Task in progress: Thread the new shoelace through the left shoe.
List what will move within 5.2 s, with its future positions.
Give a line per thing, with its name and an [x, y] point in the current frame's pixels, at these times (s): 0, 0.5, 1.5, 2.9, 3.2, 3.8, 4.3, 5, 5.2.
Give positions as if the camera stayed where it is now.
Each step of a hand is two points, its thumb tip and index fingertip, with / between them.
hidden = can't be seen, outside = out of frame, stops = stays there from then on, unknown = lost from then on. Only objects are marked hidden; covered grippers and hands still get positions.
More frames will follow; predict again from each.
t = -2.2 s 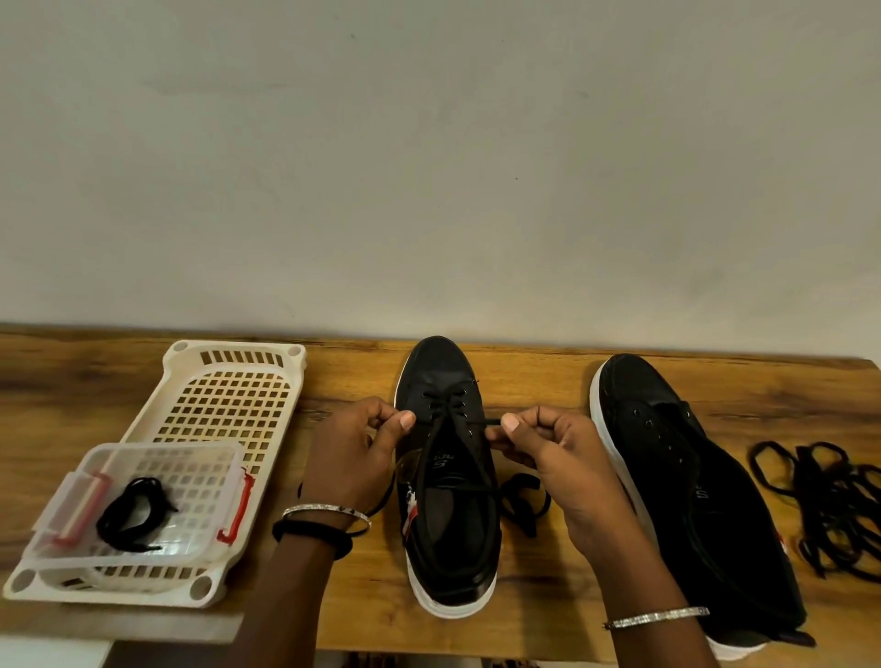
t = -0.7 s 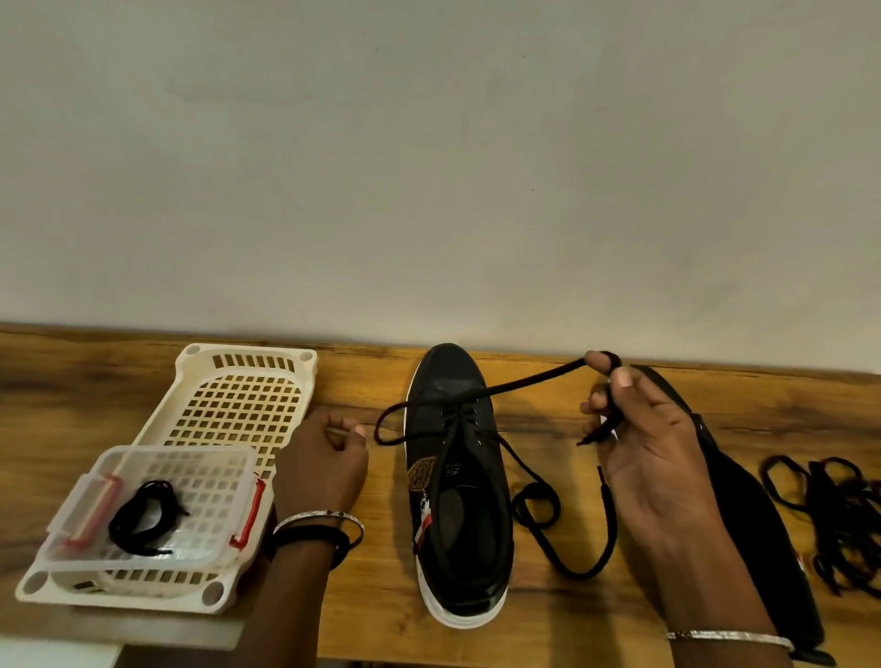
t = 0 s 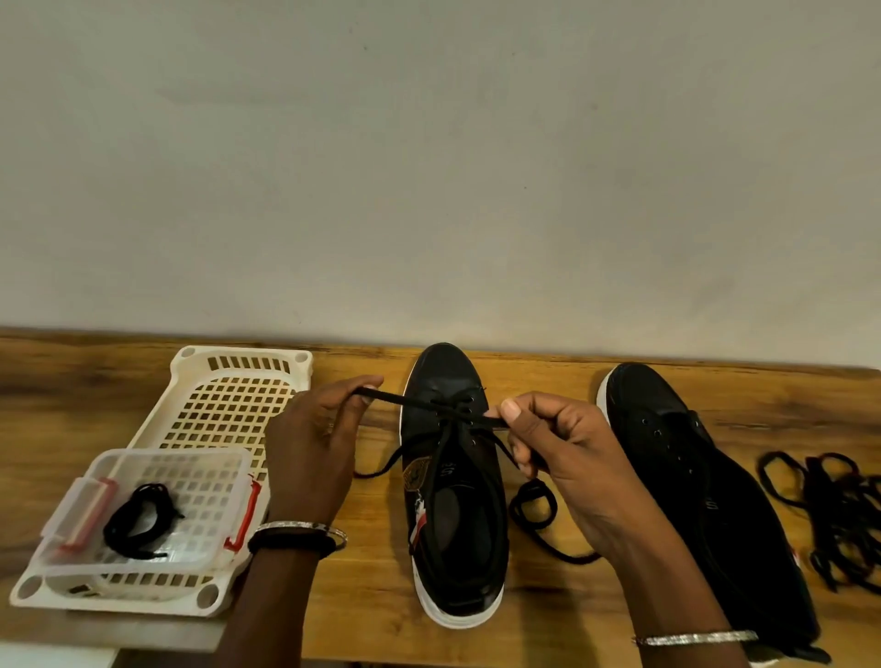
black shoelace: [461, 416] [452, 428] [457, 423] [462, 431] [462, 432] [462, 423] [500, 439] [502, 434] [505, 445]
left hand: [361, 387]/[374, 369] [471, 449]/[479, 388] [453, 423]/[449, 421] [464, 443]/[466, 442] [470, 442]/[468, 438] [479, 447]/[468, 437] [460, 444]/[441, 407] [463, 452]/[468, 406] [461, 454]/[468, 408]
right hand: [508, 404]/[485, 419] [469, 423]/[475, 438] [458, 475]/[481, 446] [491, 450]/[490, 441] [483, 450]/[483, 443] [485, 432]/[478, 435] [571, 391]/[569, 399] [512, 411]/[497, 420] [573, 397]/[568, 397]

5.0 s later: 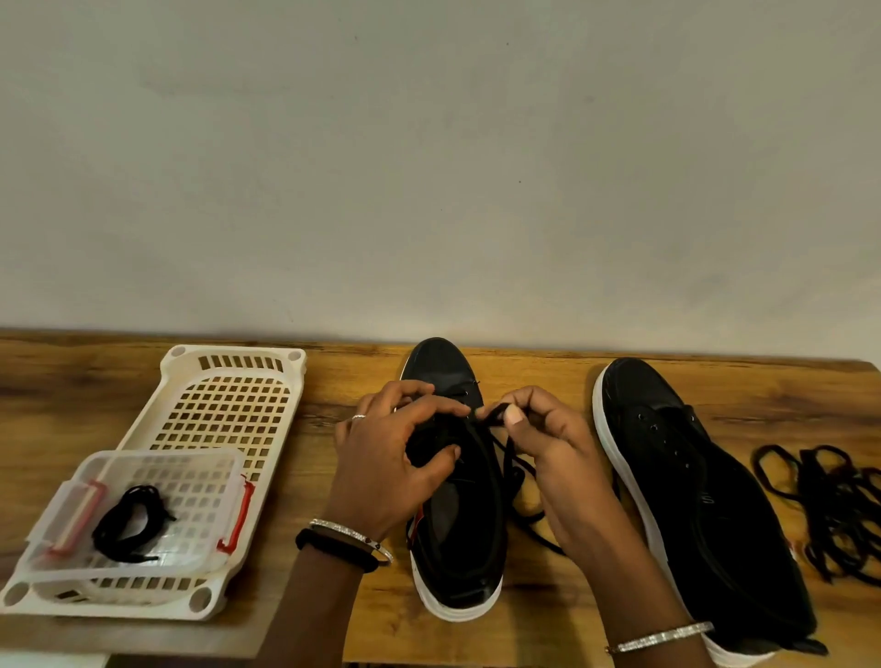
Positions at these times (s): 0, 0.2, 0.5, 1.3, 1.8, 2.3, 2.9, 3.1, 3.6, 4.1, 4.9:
black shoelace: [498, 430] [502, 441] [503, 450] [514, 456] [489, 439] [515, 451] [514, 469] [517, 468] [522, 474] [520, 469] [520, 480]
right hand: [509, 407]/[493, 416] [570, 392]/[565, 392] [502, 429]/[498, 431] [552, 406]/[550, 400] [491, 436]/[491, 449] [552, 385]/[549, 405] [495, 431]/[484, 439] [538, 400]/[522, 418] [491, 446]/[490, 426] [514, 430]/[517, 458] [490, 441]/[493, 432]

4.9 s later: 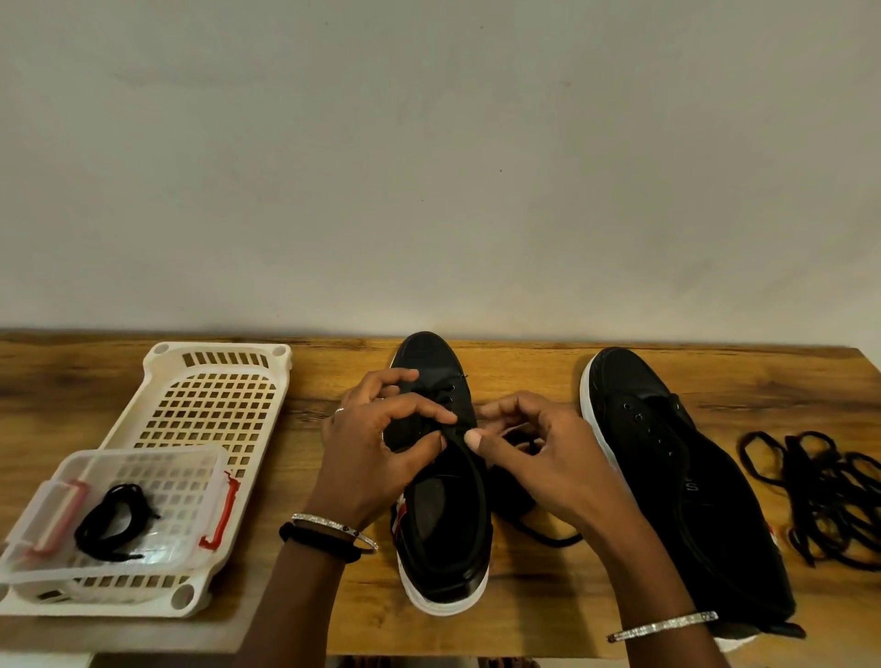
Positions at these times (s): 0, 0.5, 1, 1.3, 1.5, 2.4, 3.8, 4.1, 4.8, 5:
black shoelace: [502, 471] [460, 420] [464, 431] [467, 431] [467, 432] [511, 392] [488, 413] [479, 401] [492, 366] [508, 380]
left hand: [446, 437]/[449, 401] [444, 433]/[449, 394] [449, 435]/[450, 399] [448, 444]/[448, 410] [445, 442]/[450, 414] [444, 414]/[451, 379] [473, 398]/[473, 378] [469, 397]/[470, 393] [419, 387]/[420, 386] [433, 389]/[430, 381]
right hand: [473, 433]/[476, 424] [459, 417]/[460, 448] [462, 425]/[459, 460] [469, 425]/[462, 453] [470, 428]/[462, 456] [549, 364]/[533, 344] [493, 394]/[493, 386] [490, 394]/[493, 388] [616, 354]/[613, 344] [571, 371]/[572, 359]

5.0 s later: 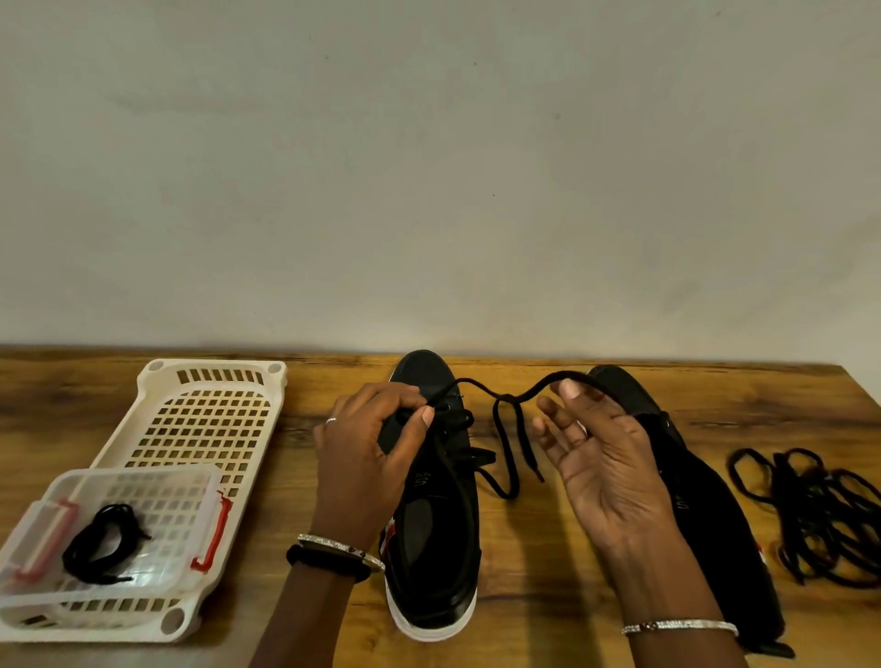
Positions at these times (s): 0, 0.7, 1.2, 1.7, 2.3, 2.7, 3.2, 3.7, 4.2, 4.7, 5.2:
black shoelace: [501, 399] [499, 428] [469, 438] [438, 438] [432, 442] [423, 426] [421, 428] [420, 426] [421, 420] [421, 419] [418, 431]
black sneaker with white sole: [431, 496] [431, 496] [431, 496] [422, 497] [421, 498] [420, 500] [417, 499] [417, 498] stops
left hand: [427, 409]/[425, 400] [432, 418]/[430, 391] [425, 464]/[406, 450] [404, 458]/[407, 454] [403, 457]/[406, 453] [403, 456]/[404, 450] [403, 456]/[404, 450] [403, 456]/[402, 450] [401, 453]/[403, 448] [386, 441]/[392, 444] [309, 391]/[327, 405]
right hand: [562, 391]/[564, 379] [575, 388]/[608, 372] [484, 399]/[482, 385] [433, 440]/[425, 421] [428, 459]/[430, 450] [416, 443]/[424, 435] [421, 447]/[433, 443] [417, 448]/[419, 440] [415, 438]/[418, 434] [411, 445]/[412, 437] [412, 446]/[427, 396]

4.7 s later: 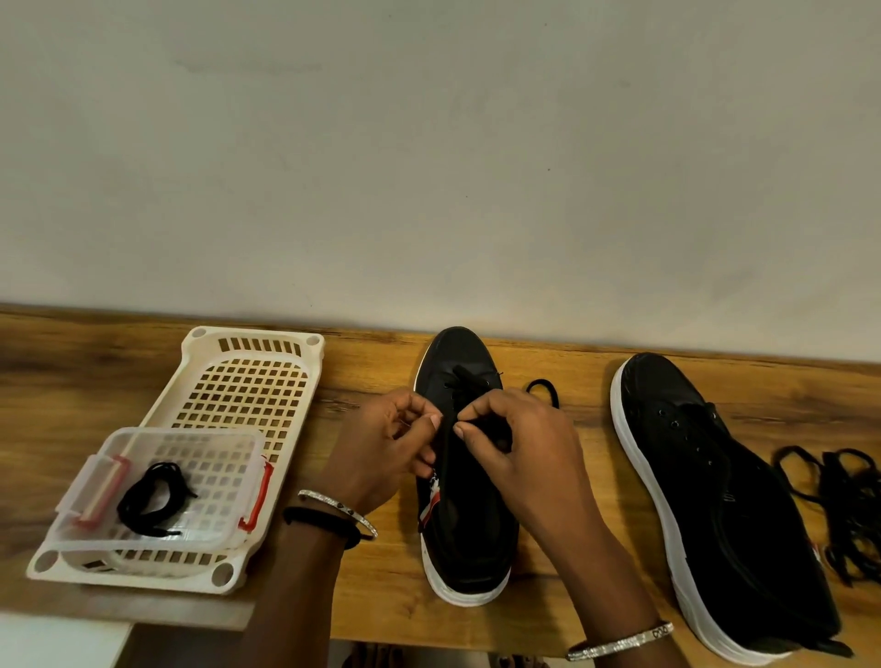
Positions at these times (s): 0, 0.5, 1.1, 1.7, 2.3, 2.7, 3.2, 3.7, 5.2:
black shoelace: [464, 397] [463, 408] [455, 407] [462, 404] [460, 408] [458, 408] [451, 414] [453, 412] [461, 402]
left hand: [428, 417]/[434, 420] [357, 362]/[373, 378] [343, 351]/[349, 384] [396, 391]/[407, 415] [433, 416]/[429, 380] [413, 400]/[414, 421] [397, 386]/[374, 390] [429, 428]/[429, 424] [425, 396]/[419, 426]
right hand: [455, 422]/[456, 414] [458, 422]/[475, 373] [484, 419]/[490, 371] [507, 371]/[510, 384] [498, 378]/[482, 382] [441, 453]/[486, 425] [465, 446]/[487, 441] [465, 443]/[476, 420] [499, 402]/[497, 449]

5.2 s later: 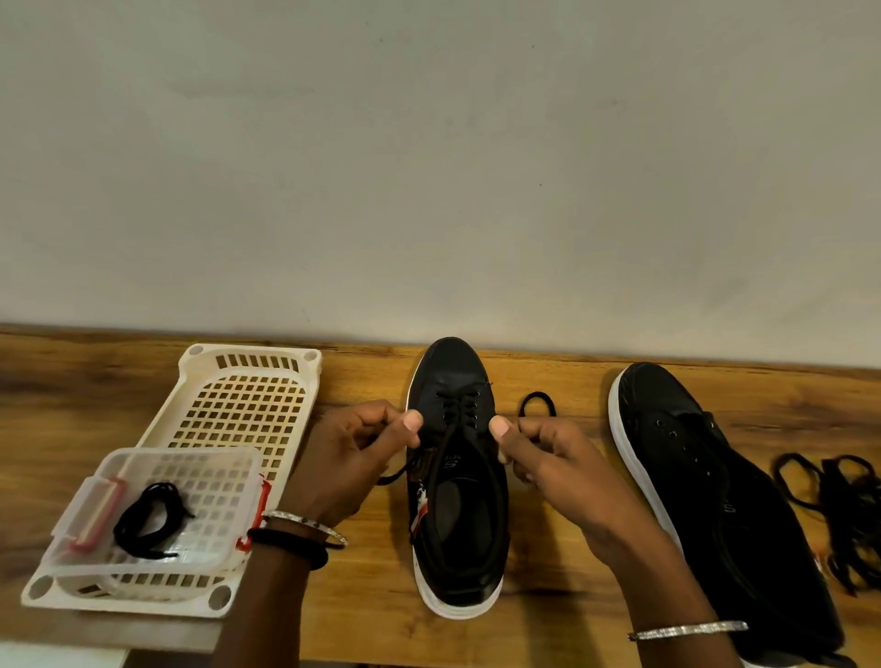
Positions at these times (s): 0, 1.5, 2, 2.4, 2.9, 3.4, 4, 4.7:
black shoelace: [458, 417] [504, 388] [592, 293] [573, 305] [577, 203] hidden hidden [854, 549]
left hand: [422, 412]/[417, 442] [399, 118]/[441, 145] [314, 112]/[429, 50] [327, 135]/[344, 128] outside unknown
right hand: [496, 417]/[496, 464] [597, 53]/[545, 175] unknown

